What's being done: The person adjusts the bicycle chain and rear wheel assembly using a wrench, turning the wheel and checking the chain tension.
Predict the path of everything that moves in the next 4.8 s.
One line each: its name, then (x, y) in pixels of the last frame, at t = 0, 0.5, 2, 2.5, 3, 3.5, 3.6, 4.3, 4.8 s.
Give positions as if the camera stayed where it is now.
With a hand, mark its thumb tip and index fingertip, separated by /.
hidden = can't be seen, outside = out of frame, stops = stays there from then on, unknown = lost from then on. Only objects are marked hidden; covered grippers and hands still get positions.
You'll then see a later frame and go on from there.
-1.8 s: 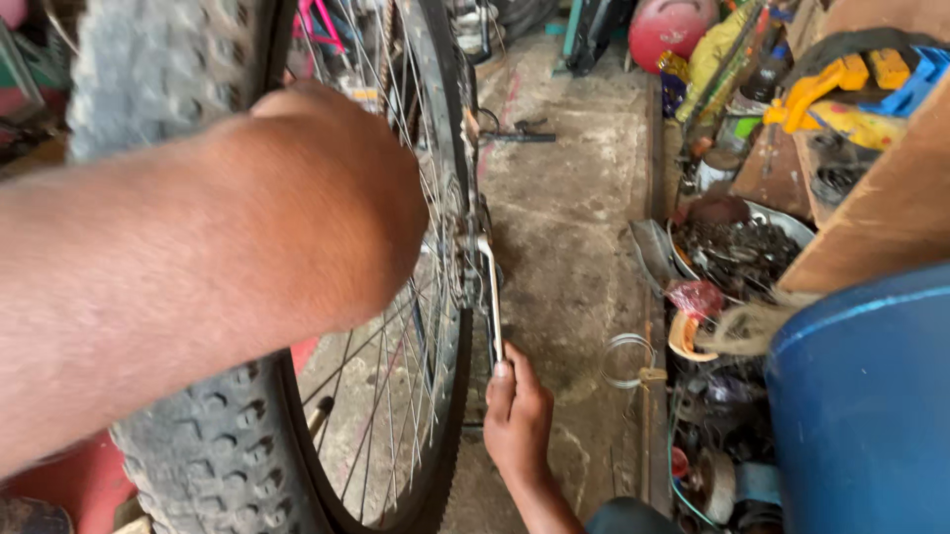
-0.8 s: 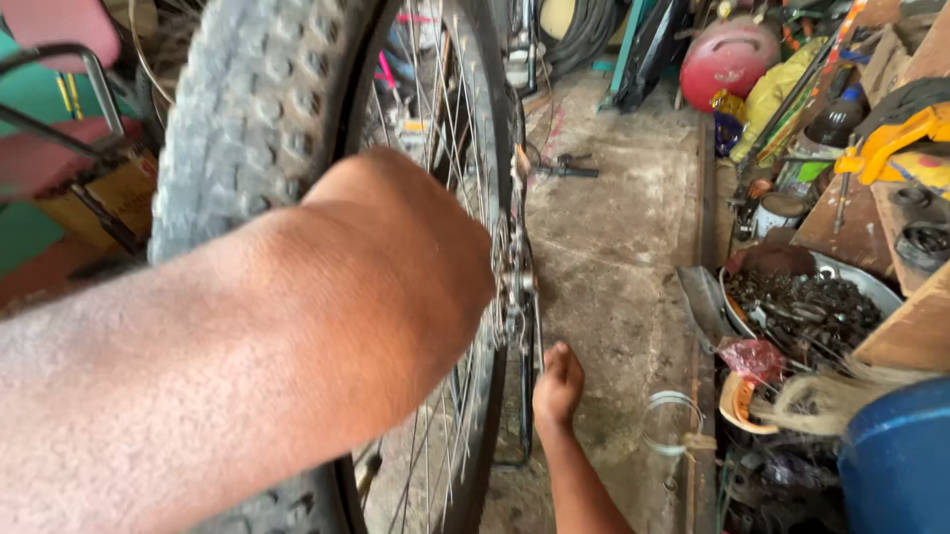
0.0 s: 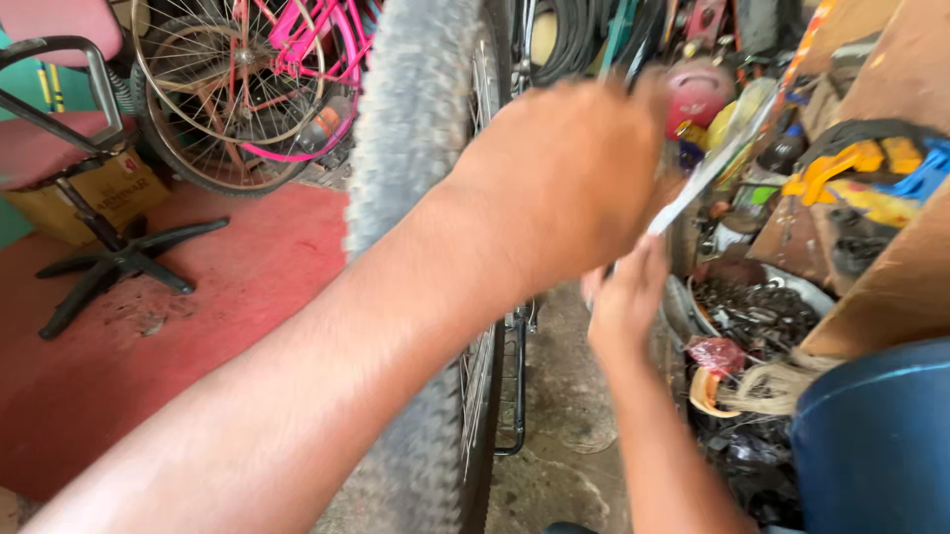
silver ring wrench: (675, 208) hidden (434, 271) (406, 264) (437, 281) (456, 256) (454, 236) (383, 150) (410, 211)
bicycle rear wheel with knobby tire: (430, 252) (454, 291) (462, 282) (456, 277) (469, 274) (480, 271) (475, 264) (473, 267) (468, 260)
left hand: (661, 177)/(643, 109) outside (446, 268)/(452, 270) (401, 265)/(422, 249) (427, 255)/(464, 291) (470, 252)/(482, 259) (468, 245)/(476, 245) (402, 162)/(407, 152) (406, 217)/(422, 230)
right hand: (648, 234)/(625, 234) (331, 6)/outside (358, 134)/(380, 71) (346, 133)/(369, 68) unknown

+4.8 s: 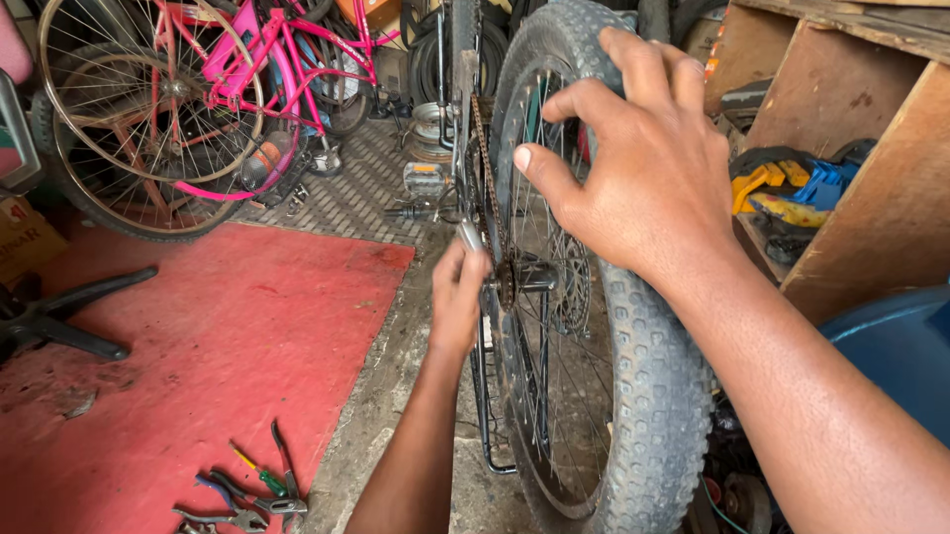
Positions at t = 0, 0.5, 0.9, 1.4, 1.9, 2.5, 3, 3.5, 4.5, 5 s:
silver ring wrench: (471, 242) (504, 298) (483, 342) (488, 351) (478, 331) (401, 354) (718, 52) (671, 310) (627, 342) (627, 342)
bicycle rear wheel with knobby tire: (594, 279) (595, 289) (594, 297) (595, 306) (601, 275) (593, 275) (644, 334) (606, 305) (634, 284) (647, 268)
left hand: (470, 248)/(481, 259) (499, 263)/(494, 296) (501, 294)/(496, 315) (500, 315)/(502, 315) (496, 381)/(454, 329) (434, 369)/(431, 366) (683, 83)/(691, 22) (736, 178)/(714, 121) (729, 170)/(693, 137) (719, 167)/(691, 126)
right hand: (530, 162)/(560, 122) (531, 155)/(557, 117) (540, 154)/(569, 96) (567, 162)/(663, 50) (585, 150)/(636, 26) (570, 173)/(659, 55) (713, 71)/(659, 58) (672, 317)/(652, 316) (693, 337)/(703, 293) (668, 372)/(677, 336)

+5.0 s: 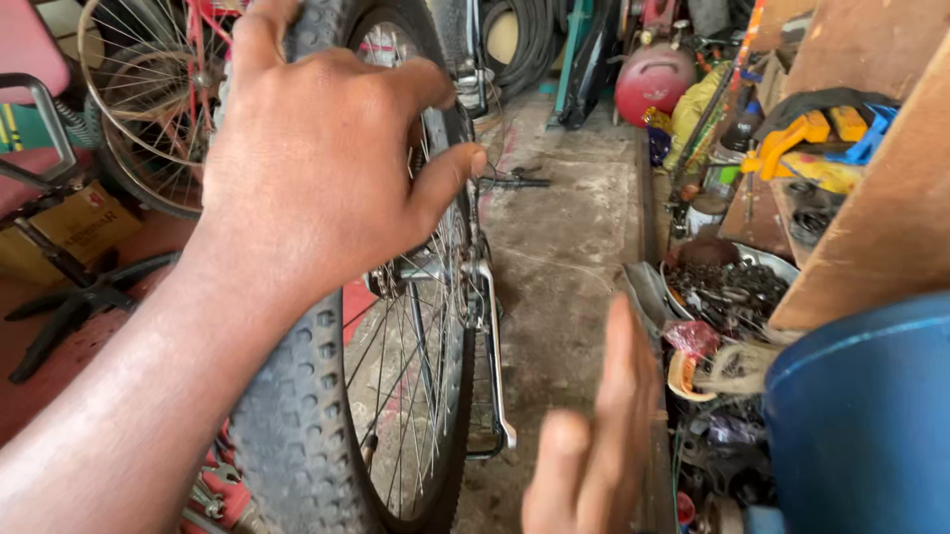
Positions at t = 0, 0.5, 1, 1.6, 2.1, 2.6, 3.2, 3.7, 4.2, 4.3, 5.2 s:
silver ring wrench: (496, 353) (496, 333) (502, 334) (513, 334) (371, 302) (154, 253) (347, 310) (367, 319) (329, 344) (235, 356) (267, 245)
bicycle rear wheel with knobby tire: (364, 289) (348, 279) (340, 262) (330, 288) (243, 312) (318, 294) (314, 291) (354, 290) (385, 288) (368, 294) (342, 293)
left hand: (470, 153)/(432, 99) (470, 167)/(434, 109) (470, 155)/(434, 120) (462, 152)/(417, 136) outside (229, 256)/(251, 266) (385, 320)/(386, 294) (403, 336)/(402, 308) (362, 378)/(383, 393) (318, 370)/(325, 346) (351, 275)/(342, 252)
right hand: (528, 398)/(570, 352) (496, 367)/(497, 358) (518, 143)/(500, 148) (494, 293)/(489, 290) outside (126, 108)/outside (186, 90)/(208, 6) unknown

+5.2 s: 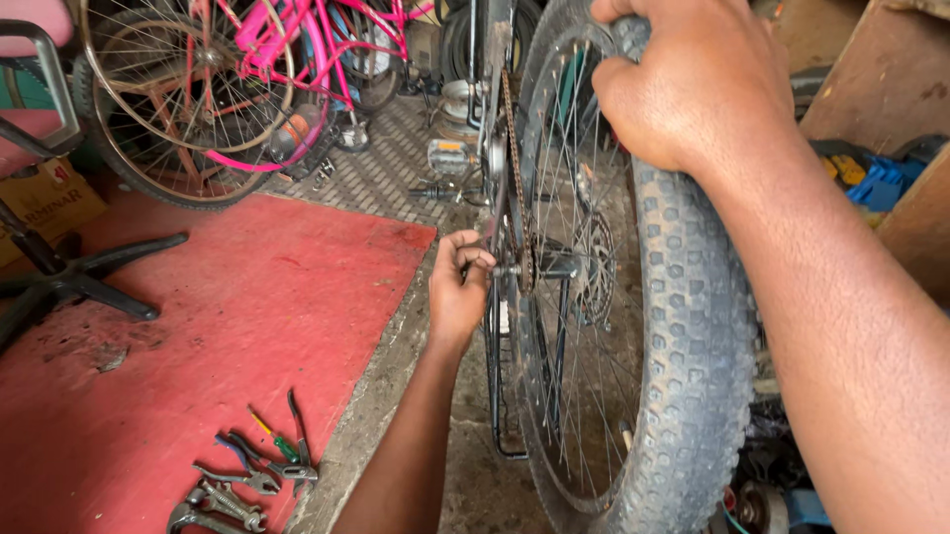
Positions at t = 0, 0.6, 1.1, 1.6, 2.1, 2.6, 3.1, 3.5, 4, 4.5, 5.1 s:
silver ring wrench: (494, 223) (453, 364) (461, 420) (489, 488) stops
bicycle rear wheel with knobby tire: (626, 270) (617, 269) (628, 271) (579, 265) (567, 262) (607, 281) (625, 278) (616, 289) (591, 279) (598, 290) (601, 290)
left hand: (482, 261)/(477, 238) (459, 328)/(454, 306) (467, 419)/(464, 398) (491, 257)/(492, 256) (499, 254)/(497, 262) (500, 257)/(500, 264) (504, 254)/(497, 267) (501, 256)/(495, 264) stops
right hand: (618, 71)/(614, 11) (604, 72)/(605, 12) (632, 81)/(645, 63) (642, 176)/(633, 123) (621, 225)/(623, 143) (601, 143)/(638, 46) (589, 222)/(622, 120) (571, 224)/(574, 118) (563, 271)/(572, 181) (571, 283)/(574, 190) (567, 286)/(578, 200)

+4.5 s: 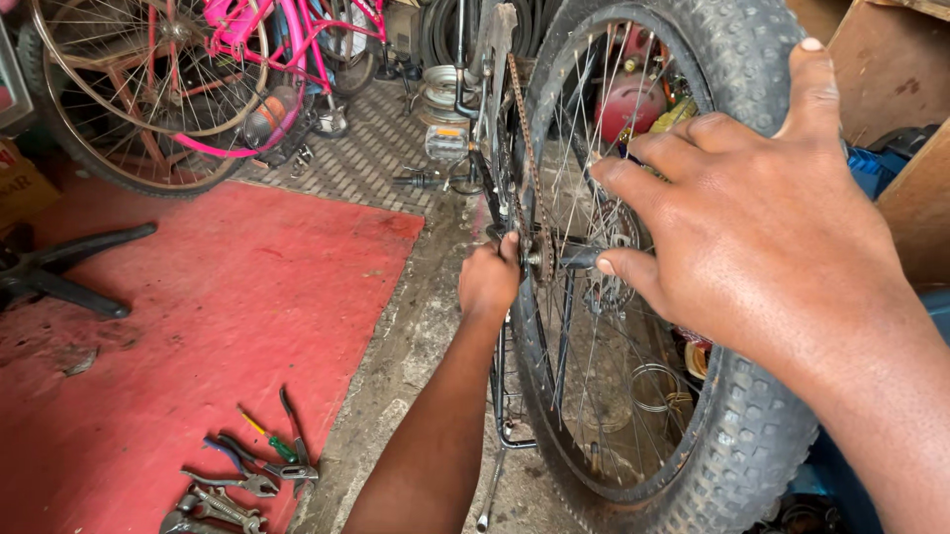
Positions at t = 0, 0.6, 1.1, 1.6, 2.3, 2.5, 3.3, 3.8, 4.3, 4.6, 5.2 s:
bicycle rear wheel with knobby tire: (653, 267) (658, 267) (674, 258) (682, 252) (687, 252) (687, 252) (697, 252) (713, 250) (708, 251) (709, 254) (724, 264)
right hand: (624, 261)/(626, 166) (621, 264)/(630, 176) (618, 255)/(628, 136) (632, 222)/(678, 74) (623, 233)/(662, 134) (624, 236)/(663, 139) (703, 112)/(748, 43) (736, 129)/(764, 23) (724, 183)/(848, 35) (780, 221)/(868, 177) (746, 227)/(833, 84)

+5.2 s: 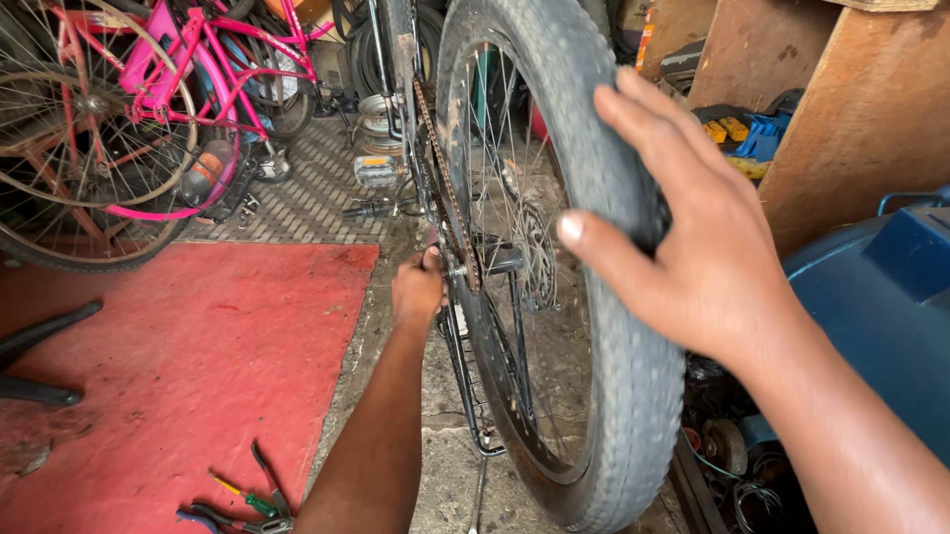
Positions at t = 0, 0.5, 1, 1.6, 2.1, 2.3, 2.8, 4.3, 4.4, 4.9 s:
bicycle rear wheel with knobby tire: (561, 264) (556, 265) (553, 258) (555, 259) (576, 263) (585, 274) (571, 240) (599, 237) stops
left hand: (434, 249)/(440, 268) (436, 257)/(439, 283) (433, 261)/(442, 279) (438, 260)/(435, 266) (516, 129)/(481, 100) (742, 38)/outside (701, 191)/(646, 149) (678, 190)/(645, 158) stops
right hand: (572, 228)/(611, 94) (595, 169)/(642, 147) (540, 191)/(557, 81) (571, 238)/(626, 136) (579, 229)/(648, 105) (636, 215)/(667, 124) (577, 247)/(570, 244) (534, 249)/(534, 254) (538, 244)/(537, 246) (536, 268)/(536, 270)

